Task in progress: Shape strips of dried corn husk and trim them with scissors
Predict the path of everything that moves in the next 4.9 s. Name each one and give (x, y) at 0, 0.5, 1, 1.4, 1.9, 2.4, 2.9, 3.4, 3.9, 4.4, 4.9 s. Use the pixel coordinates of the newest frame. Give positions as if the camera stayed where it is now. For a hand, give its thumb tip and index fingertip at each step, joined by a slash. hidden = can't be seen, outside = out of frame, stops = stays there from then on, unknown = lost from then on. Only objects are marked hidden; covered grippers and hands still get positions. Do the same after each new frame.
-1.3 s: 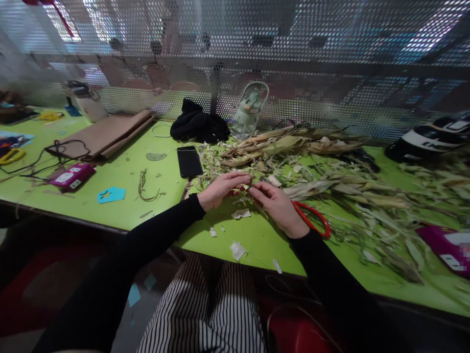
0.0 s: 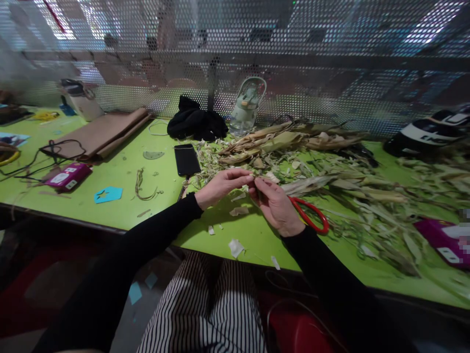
small dried corn husk strip: (253, 181) (250, 187) (250, 184) (249, 182) (252, 182) (250, 183) (249, 184) (245, 173) (240, 195) (277, 223) (282, 237)
left hand: (254, 178)/(254, 177) (248, 169)/(248, 174) (253, 173)/(250, 176) (255, 176)/(251, 175) (254, 172)/(254, 178) (249, 171)/(250, 178) (250, 172)/(250, 176) (243, 167)/(245, 168) (246, 182)/(247, 186) (287, 232)/(285, 240) (281, 242)/(281, 254)
right hand: (253, 177)/(250, 181) (256, 174)/(249, 185) (247, 182)/(246, 185) (249, 180)/(246, 181) (249, 179)/(249, 183) (246, 182)/(248, 186) (246, 180)/(246, 186) (251, 172)/(243, 166) (256, 192)/(241, 178) (274, 226)/(263, 203) (286, 252)/(273, 226)

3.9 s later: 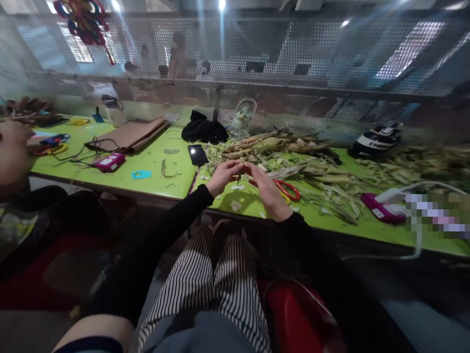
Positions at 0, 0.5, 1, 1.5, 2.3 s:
small dried corn husk strip: (241, 172) (262, 175) (265, 181) (260, 200) (251, 205)
left hand: (245, 163)/(245, 166) (268, 179)/(267, 184) (265, 185)/(265, 193) (265, 206)/(260, 207) (249, 202)/(246, 205)
right hand: (251, 164)/(241, 162) (260, 173)/(255, 167) (266, 183)/(261, 177) (256, 201)/(257, 202) (253, 199)/(254, 201)

